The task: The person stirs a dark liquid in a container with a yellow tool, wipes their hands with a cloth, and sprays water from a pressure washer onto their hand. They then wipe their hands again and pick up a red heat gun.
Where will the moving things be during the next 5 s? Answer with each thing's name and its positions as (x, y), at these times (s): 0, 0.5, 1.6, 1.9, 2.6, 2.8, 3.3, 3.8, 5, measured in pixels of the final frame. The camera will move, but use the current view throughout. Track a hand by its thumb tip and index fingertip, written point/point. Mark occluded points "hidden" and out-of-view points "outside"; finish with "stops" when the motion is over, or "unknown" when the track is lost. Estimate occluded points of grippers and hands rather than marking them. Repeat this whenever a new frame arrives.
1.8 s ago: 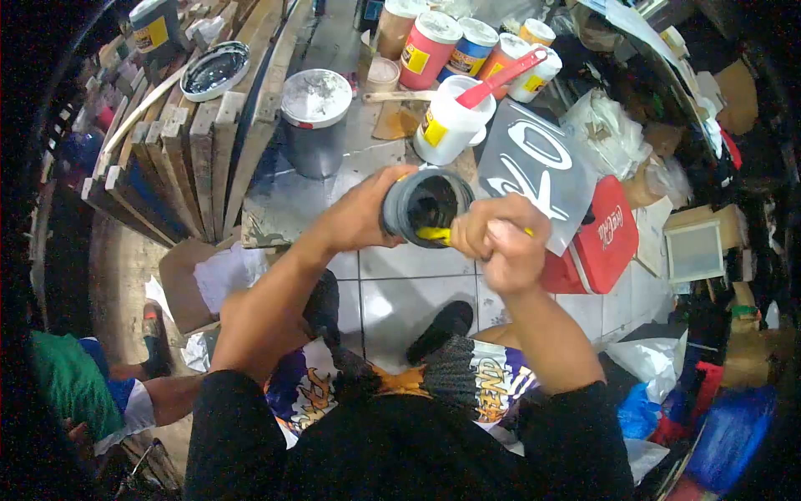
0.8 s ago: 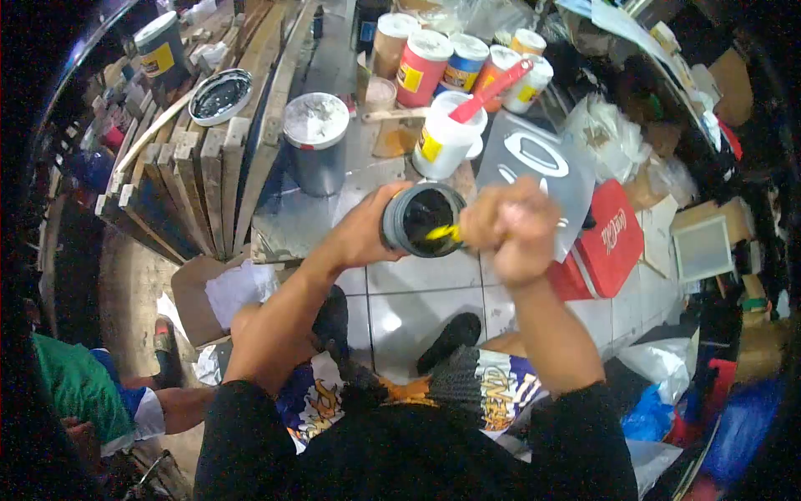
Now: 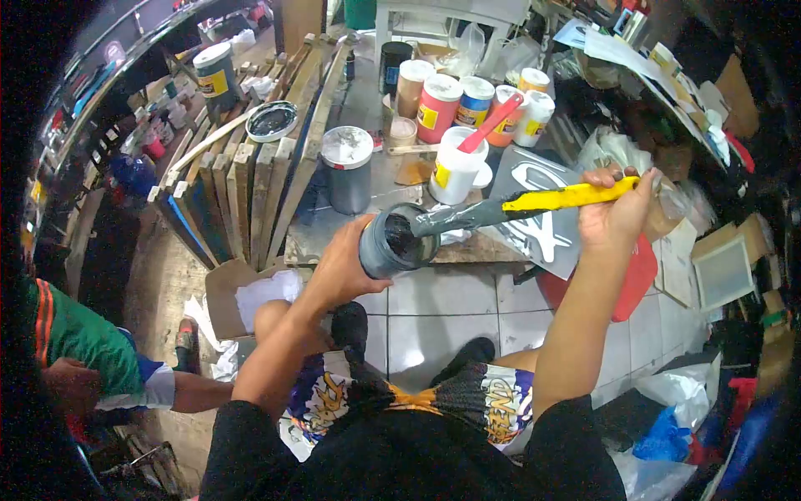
gray ink container: (397, 242) (219, 246) (107, 221) (127, 226) hidden hidden hidden hidden hidden
yellow spatula: (526, 204) (233, 144) hidden hidden hidden hidden hidden hidden hidden
left hand: (387, 278)/(376, 213) (257, 297)/(198, 231) (102, 198)/(108, 196) (103, 185)/(106, 186) (401, 253)/(409, 215) (441, 275)/(450, 251) (452, 266)/(462, 245) (451, 266)/(461, 244) (445, 274)/(453, 253)
right hand: (655, 167)/(630, 168) (703, 53)/outside (482, 221)/(475, 215) (467, 247)/(462, 243) (496, 252)/(489, 266) (492, 259)/(493, 257) (503, 232)/(510, 217) (534, 223)/(539, 209) (490, 246)/(499, 230)

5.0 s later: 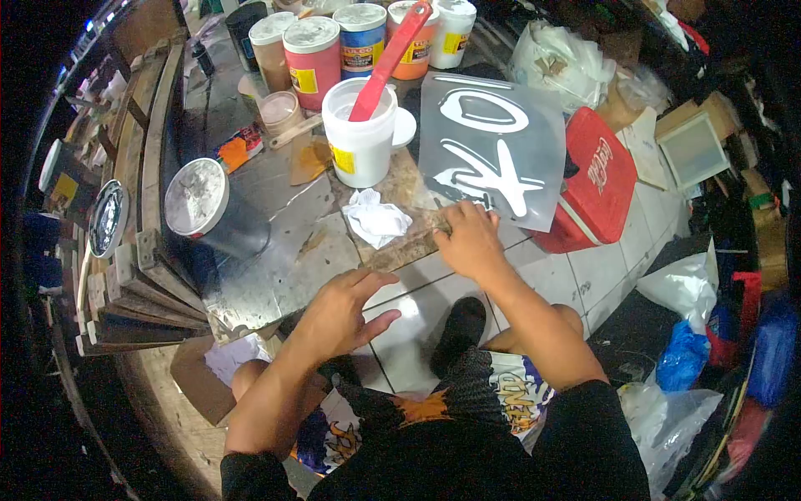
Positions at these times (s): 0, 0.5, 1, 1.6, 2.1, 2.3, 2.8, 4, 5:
left hand: (393, 313)/(393, 280) (377, 228)/(366, 209) (340, 251)/(343, 235) (336, 205)/(341, 209) unknown
right hand: (441, 230)/(446, 201) (450, 224)/(454, 196) (359, 224)/(359, 218) (359, 220)/(355, 215) unknown

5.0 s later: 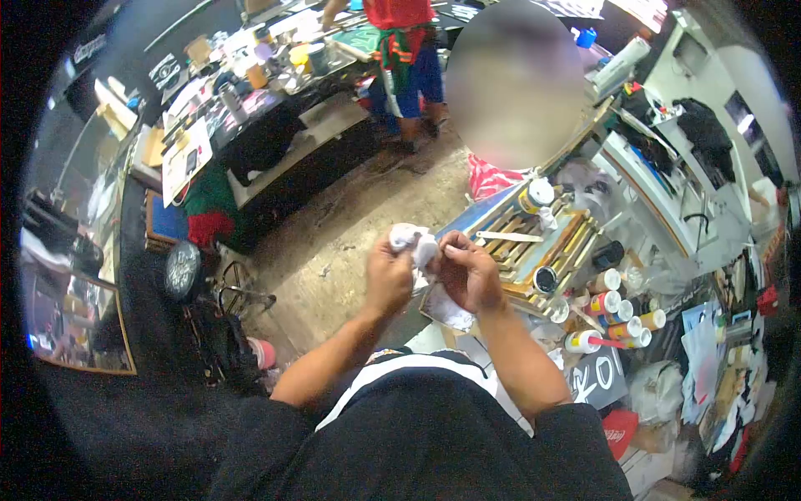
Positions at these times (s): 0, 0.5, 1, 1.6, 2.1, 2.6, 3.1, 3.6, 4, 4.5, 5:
white wiping cloth: (414, 247) (532, 254) (568, 329) hidden hidden hidden hidden hidden hidden hidden hidden
left hand: (418, 238)/(420, 236) (533, 248)/(530, 245) (574, 330)/(570, 317) (599, 398)/(604, 396) outside outside outside outside outside outside unknown
right hand: (450, 245)/(442, 243) (567, 268)/(568, 265) (591, 367)/(593, 369) (598, 446)/(601, 444) outside outside outside outside outside outside outside

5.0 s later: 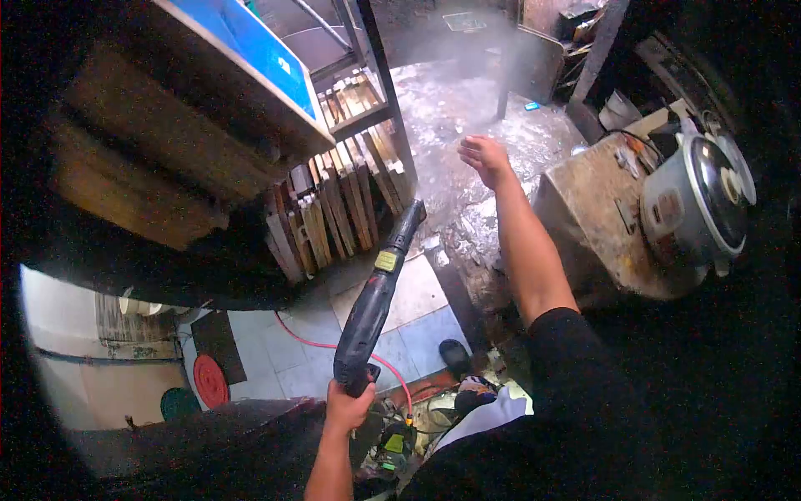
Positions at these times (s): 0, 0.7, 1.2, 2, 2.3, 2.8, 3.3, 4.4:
black pressure washer gun: (376, 298) (390, 224) (390, 230) (391, 221) (390, 221) (399, 206) (393, 143) (388, 131)
left hand: (373, 383)/(368, 376) (373, 298)/(368, 291) (374, 302)/(368, 296) (376, 301)/(372, 292) (378, 305)/(373, 297) (388, 292)/(381, 283) (377, 216)/(372, 209) (365, 189)/(363, 183)
right hand: (469, 134)/(468, 135) (463, 105)/(464, 107) (458, 116)/(456, 110) (463, 95)/(462, 94) (465, 95)/(465, 91) (476, 86)/(473, 89) (462, 69)/(459, 71) (452, 64)/(454, 67)

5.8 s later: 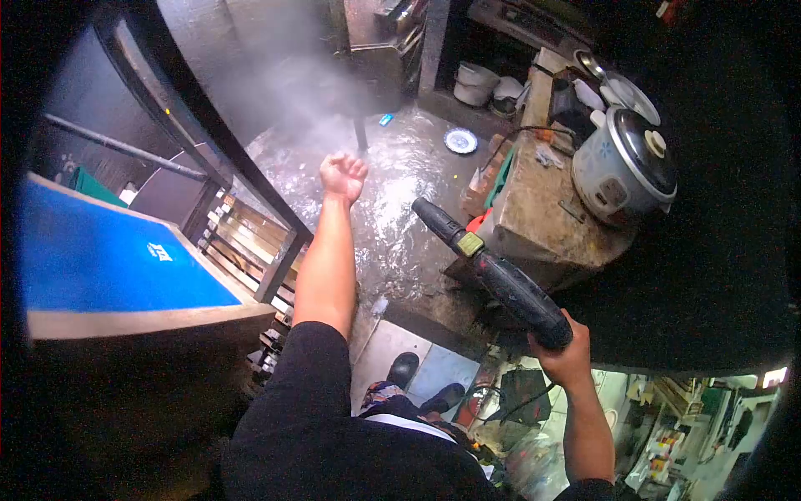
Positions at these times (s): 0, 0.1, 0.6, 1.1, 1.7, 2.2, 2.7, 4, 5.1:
black pressure washer gun: (498, 273) (495, 273) (479, 255) (481, 238) (475, 228) (470, 233) (467, 234) (471, 237) (486, 243)
left hand: (339, 153)/(340, 159) (346, 149)/(341, 155) (361, 150)/(352, 138) (354, 143)/(346, 136) (344, 134)/(347, 132) (340, 134)/(347, 132) (340, 129)/(345, 129) (340, 131)/(343, 145) (364, 138)/(366, 129)
right hand: (531, 336)/(544, 320) (535, 332)/(545, 317) (519, 313)/(530, 300) (520, 300)/(530, 281) (512, 285)/(523, 273) (512, 292)/(523, 277) (509, 291)/(519, 276) (514, 296)/(525, 282) (525, 299)/(536, 287)

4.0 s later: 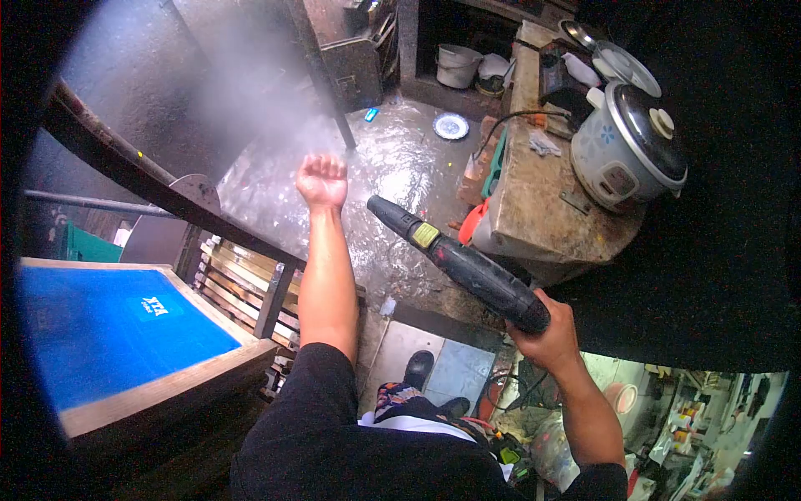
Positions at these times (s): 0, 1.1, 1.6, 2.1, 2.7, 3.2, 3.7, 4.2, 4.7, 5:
black pressure washer gun: (462, 263) (479, 268) (478, 267) (482, 265) (479, 266) (464, 268) (411, 185) (317, 270) (342, 343) (336, 348)
left hand: (308, 153)/(313, 168) (334, 157)/(337, 144) (338, 167)/(333, 146) (344, 163)/(333, 148) (328, 153)/(337, 151) (315, 150)/(316, 160) (375, 198)/(380, 199) (363, 312)/(358, 313) (397, 408)/(392, 409) (390, 414)/(385, 417)
right hand: (513, 324)/(525, 308) (526, 327)/(537, 314) (526, 326)/(536, 312) (529, 323)/(540, 310) (526, 323)/(537, 310) (512, 329)/(521, 311) (430, 240)/(436, 211) (381, 137)/(366, 141) (325, 136)/(319, 141) (321, 131)/(330, 144)

